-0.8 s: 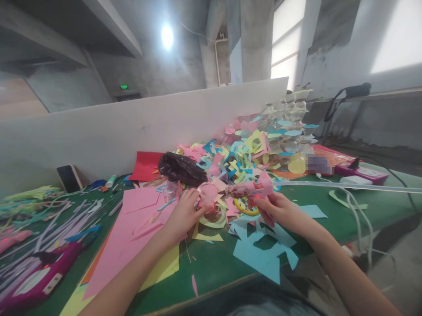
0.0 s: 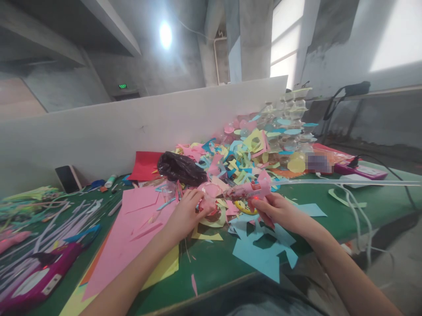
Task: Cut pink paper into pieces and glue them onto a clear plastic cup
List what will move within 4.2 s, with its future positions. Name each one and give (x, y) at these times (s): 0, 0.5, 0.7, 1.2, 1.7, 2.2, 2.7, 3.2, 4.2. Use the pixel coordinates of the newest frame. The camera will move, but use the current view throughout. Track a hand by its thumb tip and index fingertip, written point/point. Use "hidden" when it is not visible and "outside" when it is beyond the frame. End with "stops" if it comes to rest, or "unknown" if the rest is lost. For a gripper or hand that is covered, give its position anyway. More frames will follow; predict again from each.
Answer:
clear plastic cup with pink paper: (208, 198) (208, 198) (209, 196) (210, 202) (211, 207) stops
left hand: (210, 206)/(205, 205) (210, 206)/(207, 203) (209, 204)/(206, 202) (214, 211)/(211, 204) (217, 214)/(216, 206) (217, 214)/(215, 206) (218, 213)/(213, 209) (218, 213)/(214, 208) (216, 212)/(213, 205)
right hand: (250, 200)/(269, 221) (250, 200)/(266, 222) (249, 199)/(271, 223) (251, 198)/(270, 220) (250, 199)/(271, 223) (250, 199)/(269, 221) (251, 194)/(266, 214) stops

